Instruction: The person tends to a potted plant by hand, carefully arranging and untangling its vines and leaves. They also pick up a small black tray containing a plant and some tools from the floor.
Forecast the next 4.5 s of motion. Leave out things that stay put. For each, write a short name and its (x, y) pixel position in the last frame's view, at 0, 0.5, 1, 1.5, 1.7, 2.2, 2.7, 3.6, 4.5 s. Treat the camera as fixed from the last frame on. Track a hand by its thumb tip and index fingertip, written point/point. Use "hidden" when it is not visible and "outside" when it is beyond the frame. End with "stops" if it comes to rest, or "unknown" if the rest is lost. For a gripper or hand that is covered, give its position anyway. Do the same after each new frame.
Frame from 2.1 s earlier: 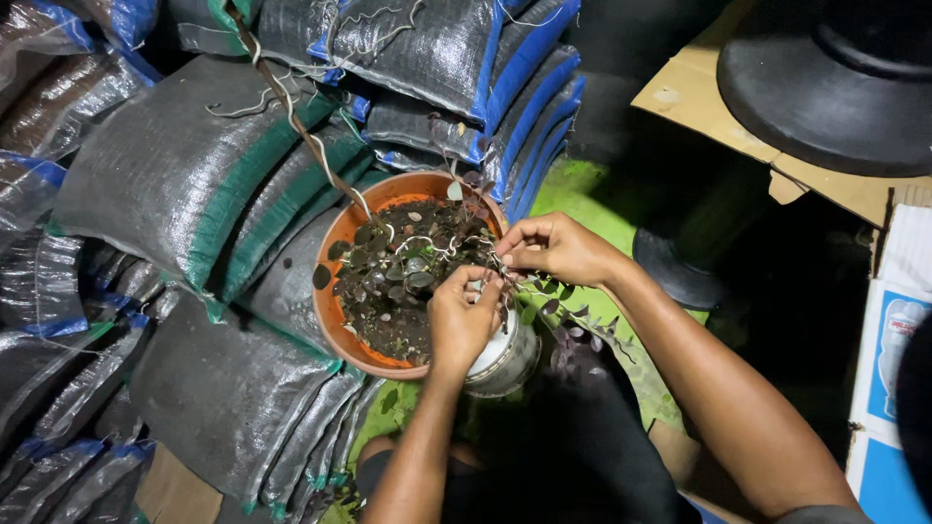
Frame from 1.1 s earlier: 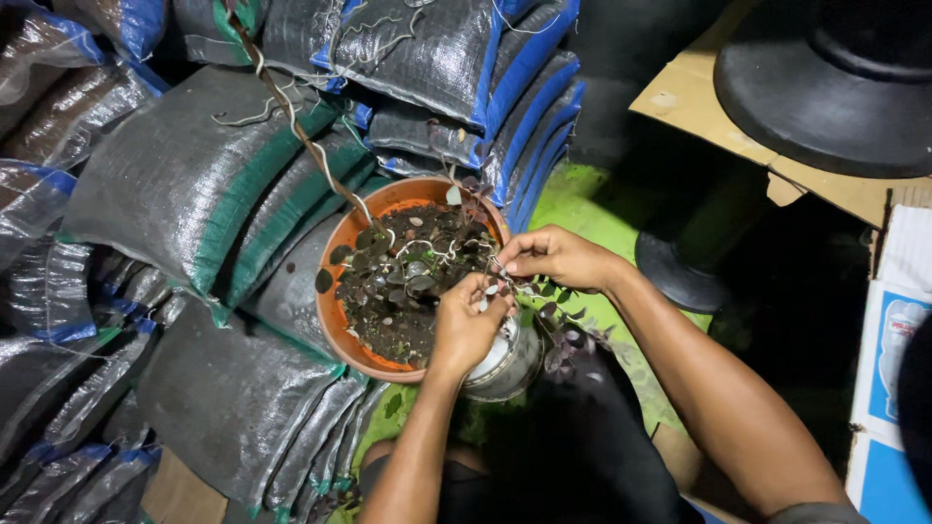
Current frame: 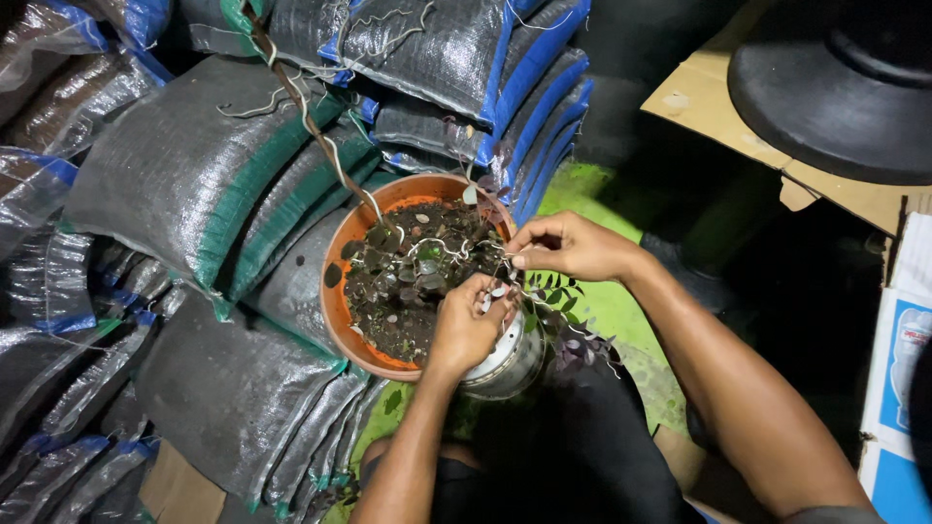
thin silver wire: (508, 262) (507, 264) (506, 259) (517, 251) (513, 252) (515, 270) (509, 267) (531, 264) (526, 270)
plant branch with purple leaves: (550, 303) (552, 303) (553, 300) (558, 297) (560, 299) (535, 301) (545, 279) (558, 300) (556, 303)
left hand: (508, 302)/(511, 292) (505, 303)/(511, 297) (511, 297)/(513, 295) (495, 265)/(493, 253) (504, 258)/(500, 252) (500, 258)/(499, 252) (496, 261)/(501, 251) (500, 256)/(501, 247) (491, 272)/(492, 257)
right hand: (515, 266)/(514, 265) (508, 266)/(512, 265) (508, 265)/(525, 272) (525, 254)/(518, 255) (525, 254)/(520, 250) (535, 285)/(527, 288) (527, 311)/(512, 289) (555, 277)/(546, 271) (519, 261)/(503, 248)

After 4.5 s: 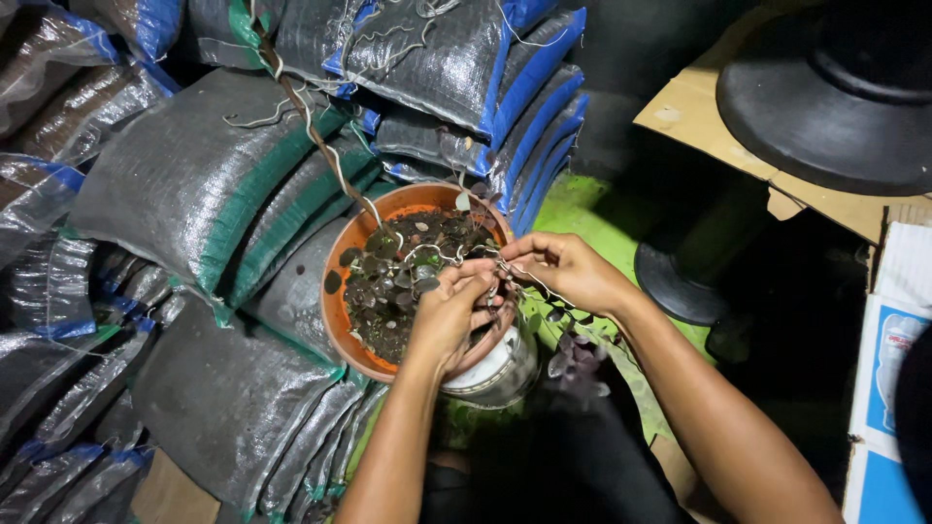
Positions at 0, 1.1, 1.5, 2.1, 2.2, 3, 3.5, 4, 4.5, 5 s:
thin silver wire: (524, 277) (498, 275) (497, 288) (494, 290) (493, 293) (484, 282) (491, 288) (492, 298) (496, 281) (494, 282)
left hand: (490, 278)/(491, 264) (505, 295)/(491, 277) (490, 285)/(478, 285) (472, 281)/(484, 277) (493, 296)/(501, 288) (470, 296)/(466, 300) (470, 281)/(478, 272) (497, 280)/(499, 275) (503, 287)/(495, 279) (498, 297)/(490, 284)
right hand: (518, 268)/(502, 255) (505, 266)/(502, 260) (508, 274)/(503, 265) stops

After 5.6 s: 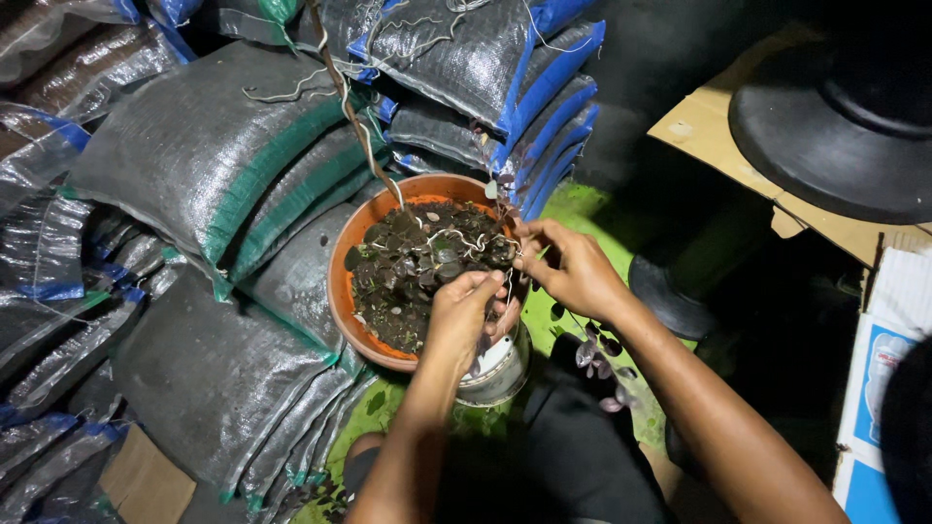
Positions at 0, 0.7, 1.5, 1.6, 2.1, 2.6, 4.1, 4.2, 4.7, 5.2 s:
thin silver wire: (510, 284) (512, 286) (499, 283) (498, 284) (496, 289) hidden (474, 284) (477, 282) (476, 292) (489, 291)
plant branch with purple leaves: (568, 313) (572, 316) (569, 314) (567, 316) (569, 318) (570, 318) (568, 282) stops
left hand: (499, 276)/(500, 280) (501, 273)/(502, 279) (502, 296)/(486, 285) (496, 290)/(481, 285) (487, 290)/(489, 300) (471, 289)/(447, 297) (492, 276)/(488, 273) (493, 281)/(484, 277) (490, 281)/(492, 281) (493, 304)/(479, 264)
right hand: (522, 267)/(518, 232) (513, 282)/(508, 272) (507, 276)/(520, 272) (507, 276)/(522, 270) (511, 280)/(513, 269) (525, 282)/(511, 268) (505, 265)/(505, 273) (501, 259)/(508, 272) (504, 259)/(508, 271) (510, 301)/(513, 292)

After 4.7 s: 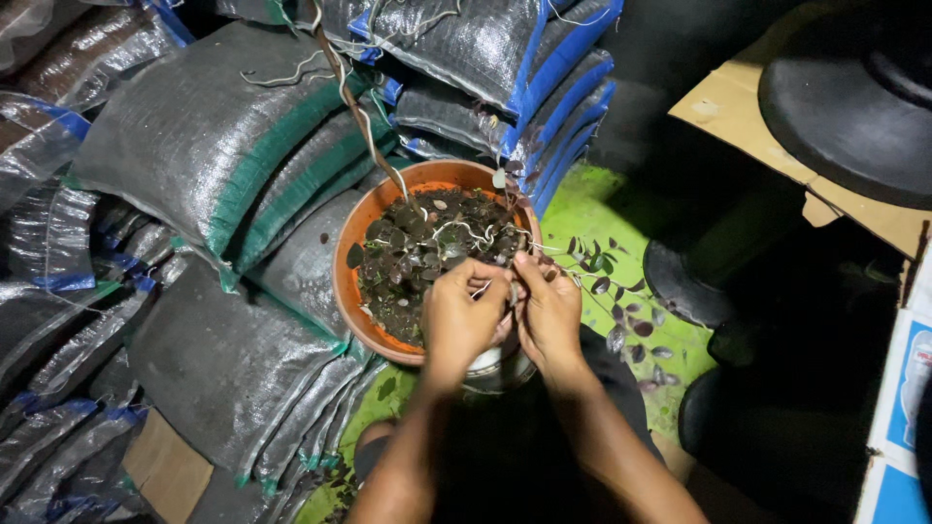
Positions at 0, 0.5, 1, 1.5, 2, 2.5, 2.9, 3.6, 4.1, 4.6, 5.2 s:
thin silver wire: (486, 287) (500, 288) hidden hidden hidden (509, 300) (510, 294) (513, 289) (532, 295) (513, 297) (506, 282)
plant branch with purple leaves: (580, 274) (579, 275) (583, 277) (586, 271) (584, 271) (575, 268) (572, 273) (563, 268) (564, 269) (567, 276) (561, 311)
left hand: (501, 276)/(503, 275) (504, 301)/(489, 257) (485, 293)/(485, 271) (504, 264)/(504, 257) (521, 267)/(506, 265) (510, 263)/(505, 262) (508, 299)/(510, 272) (508, 280)/(519, 283) (518, 274)/(523, 284) (516, 278)/(518, 288) (513, 304)/(507, 283)
right hand: (516, 251)/(520, 264) (522, 299)/(525, 290) (459, 295)/(477, 297) (471, 305)/(478, 303) (481, 300)/(486, 302) (506, 311)/(510, 313) (501, 313)/(506, 315) (510, 308)/(512, 311) (547, 312)/(546, 315) (504, 318)/(508, 319) (534, 276)/(500, 259)

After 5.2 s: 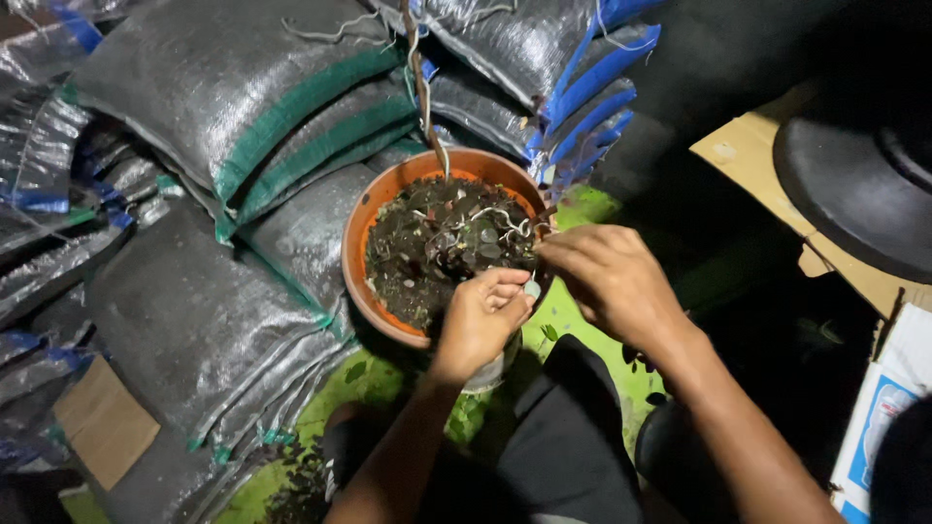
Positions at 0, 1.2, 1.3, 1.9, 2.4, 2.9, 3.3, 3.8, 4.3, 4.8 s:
thin silver wire: (533, 277) (518, 288) (514, 289) (517, 286) (517, 285) (517, 288) (518, 290) stops
plant branch with purple leaves: (582, 313) (622, 326) stops
left hand: (531, 300)/(527, 279) (509, 301)/(515, 285) (507, 299)/(510, 284) (503, 298)/(510, 292) (504, 281)/(508, 283) (518, 294)/(514, 283) (518, 295)/(515, 285) (511, 290)/(518, 292) (516, 291)/(529, 294) (525, 298)/(528, 301)
right hand: (568, 273)/(540, 251) (536, 287)/(541, 277) (533, 288)/(539, 277) (530, 281)/(539, 276) (530, 284)/(539, 278) (529, 285)/(543, 281) (534, 280)/(544, 279) (533, 283)/(543, 279) (532, 283)/(539, 283) (528, 286)/(537, 284)

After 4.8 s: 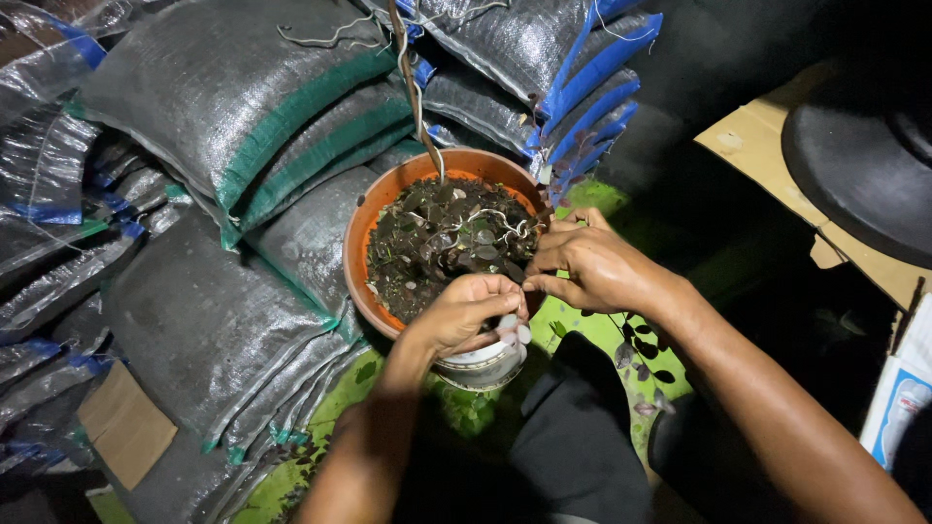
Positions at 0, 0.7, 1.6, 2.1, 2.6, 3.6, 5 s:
left hand: (523, 300)/(526, 302) (517, 307)/(517, 299) (521, 301)/(513, 286) (518, 321)/(513, 294) (509, 305)/(511, 299) (509, 297)/(511, 302) (509, 292)/(521, 284)
right hand: (523, 289)/(533, 286) (527, 286)/(540, 287) (524, 286)/(532, 278) (530, 292)/(542, 285) (530, 284)/(522, 268) (547, 262)/(552, 255) (545, 256)/(552, 248)

